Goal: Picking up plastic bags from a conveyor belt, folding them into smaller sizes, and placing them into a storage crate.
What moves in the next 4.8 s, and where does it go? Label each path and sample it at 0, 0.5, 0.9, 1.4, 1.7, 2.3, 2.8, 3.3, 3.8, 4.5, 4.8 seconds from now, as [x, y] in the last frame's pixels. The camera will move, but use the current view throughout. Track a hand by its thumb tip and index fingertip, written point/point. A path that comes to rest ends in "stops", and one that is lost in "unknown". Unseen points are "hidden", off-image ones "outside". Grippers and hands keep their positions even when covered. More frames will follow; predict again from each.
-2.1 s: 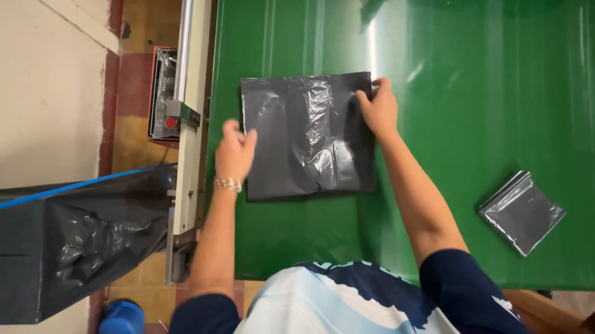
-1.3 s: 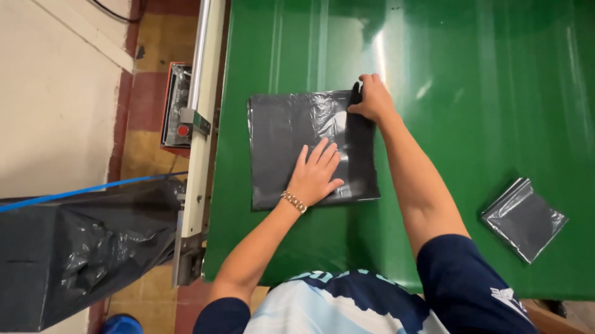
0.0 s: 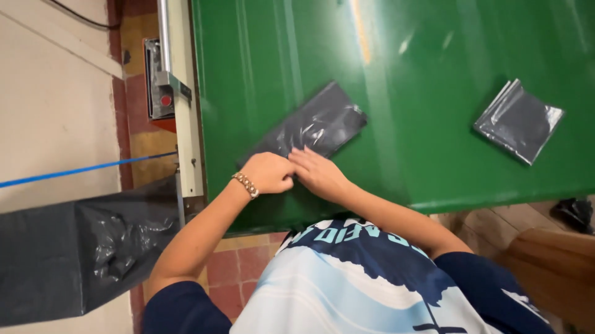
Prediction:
black plastic bag: [307, 130] [325, 133] [324, 134] [531, 104] [521, 116] [542, 133] outside outside outside hidden hidden
folded black plastic bag: [518, 122] [518, 122] [518, 122] [568, 108] hidden hidden hidden hidden hidden hidden hidden
left hand: [289, 174]/[286, 170] [307, 124]/[294, 127] [306, 125]/[303, 111] [516, 91]/[506, 82] [503, 96]/[492, 93] [533, 120]/[534, 109] outside outside outside outside outside
right hand: [300, 174]/[290, 163] [337, 146]/[335, 146] [344, 150]/[340, 145] [552, 117]/[573, 101] [541, 127]/[575, 108] [551, 137]/outside outside outside outside outside outside

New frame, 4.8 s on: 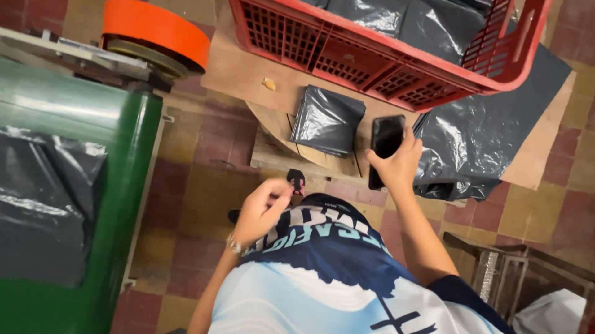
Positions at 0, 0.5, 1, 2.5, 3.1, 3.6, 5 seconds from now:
black smartphone: [386, 148] [298, 163] [315, 157] [382, 136] stops
small piece of biscuit: [269, 83] [269, 83] [269, 83] [268, 87] [269, 82] [264, 104] outside
left hand: [285, 194]/[288, 186] [276, 163]/[281, 151] [293, 148]/[298, 140] [265, 88]/[260, 83] [272, 86]/[264, 82] [269, 109]/[260, 104] outside
right hand: [365, 154]/[405, 127] [302, 178]/[311, 135] [342, 169]/[331, 139] [369, 177]/[378, 163] [382, 167]/[390, 157] [379, 174]/[383, 160] [190, 199]/[187, 188]

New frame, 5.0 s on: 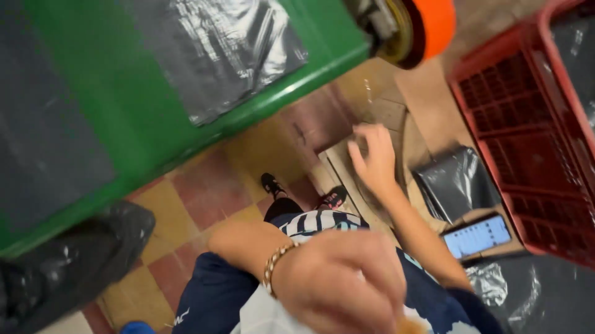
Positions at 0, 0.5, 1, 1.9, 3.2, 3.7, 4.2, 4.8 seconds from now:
black plastic bag: [218, 46] [226, 30] [200, 9] outside outside outside [191, 0] outside
left hand: [372, 329]/[386, 321] [200, 302]/[228, 259] [233, 129]/[206, 89] outside outside outside [186, 36]/[189, 27] [175, 13]/[164, 9]
right hand: [353, 142]/[356, 133] [260, 40]/[295, 26] [262, 49]/[290, 39] outside outside outside [193, 45]/[180, 30] [228, 5]/[232, 3]

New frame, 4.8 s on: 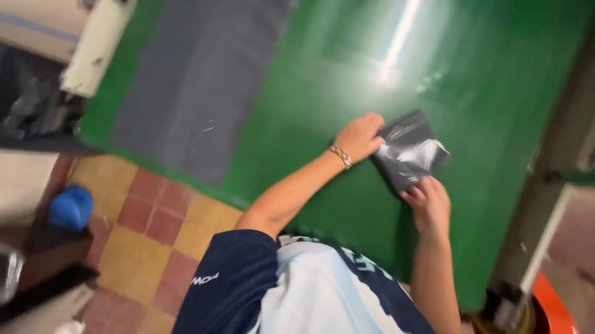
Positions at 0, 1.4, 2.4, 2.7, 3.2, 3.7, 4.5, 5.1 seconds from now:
black plastic bag: [410, 151] [397, 153] stops
black plastic bag: [200, 79] [205, 73] [224, 82] [248, 74] [241, 73] [239, 81] [231, 106] [230, 106]
left hand: [383, 141]/[380, 129] [192, 179]/[190, 155] [144, 56]/[141, 47] outside [165, 79]/[157, 65] [213, 101]/[220, 72] [149, 45]/[175, 56] [175, 127]/[177, 123]
right hand: [422, 178]/[425, 180] [208, 172]/[216, 138] [247, 116]/[251, 115] [274, 37]/[283, 36] [254, 117]/[274, 104] [277, 56]/[296, 31] [248, 137]/[237, 126] [176, 138]/[170, 119]

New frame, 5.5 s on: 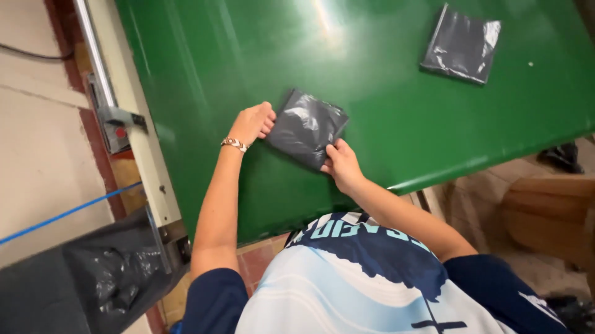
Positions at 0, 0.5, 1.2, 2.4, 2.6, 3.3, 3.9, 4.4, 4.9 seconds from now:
black plastic bag: [461, 45] [461, 45] [515, 188] hidden hidden hidden hidden hidden hidden
black plastic bag: [306, 128] [299, 133] [489, 127] [379, 119] [369, 117] [392, 123] outside outside outside
left hand: [270, 108]/[274, 118] [285, 121]/[272, 119] [496, 107]/[488, 101] [343, 118]/[349, 123] [349, 121]/[339, 119] [383, 116]/[372, 104] outside outside outside
right hand: [326, 148]/[323, 145] [331, 137]/[328, 134] [537, 195]/[538, 189] [414, 118]/[411, 110] [403, 116]/[400, 103] [419, 129]/[442, 92] outside outside outside

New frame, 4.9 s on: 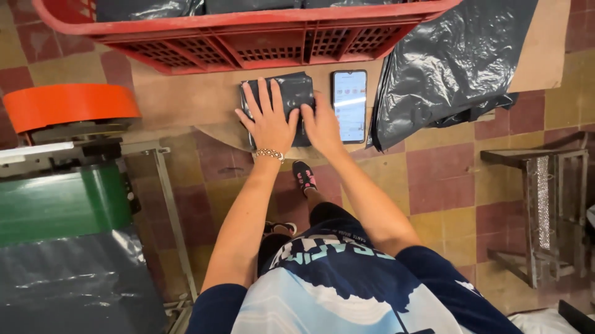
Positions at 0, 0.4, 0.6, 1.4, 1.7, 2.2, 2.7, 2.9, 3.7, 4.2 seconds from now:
black plastic bag: [74, 286] [74, 286] [74, 286] [50, 308] [28, 313] [4, 291] [18, 287] outside outside outside
left hand: [294, 110]/[273, 82] [298, 110]/[274, 81] [284, 150]/[256, 124] outside outside outside outside outside [16, 320]/outside outside
right hand: [305, 104]/[309, 95] [358, 120]/[350, 107] [344, 127]/[339, 115] [123, 240]/[130, 219] [115, 227]/[117, 218] outside outside outside outside [28, 301]/outside

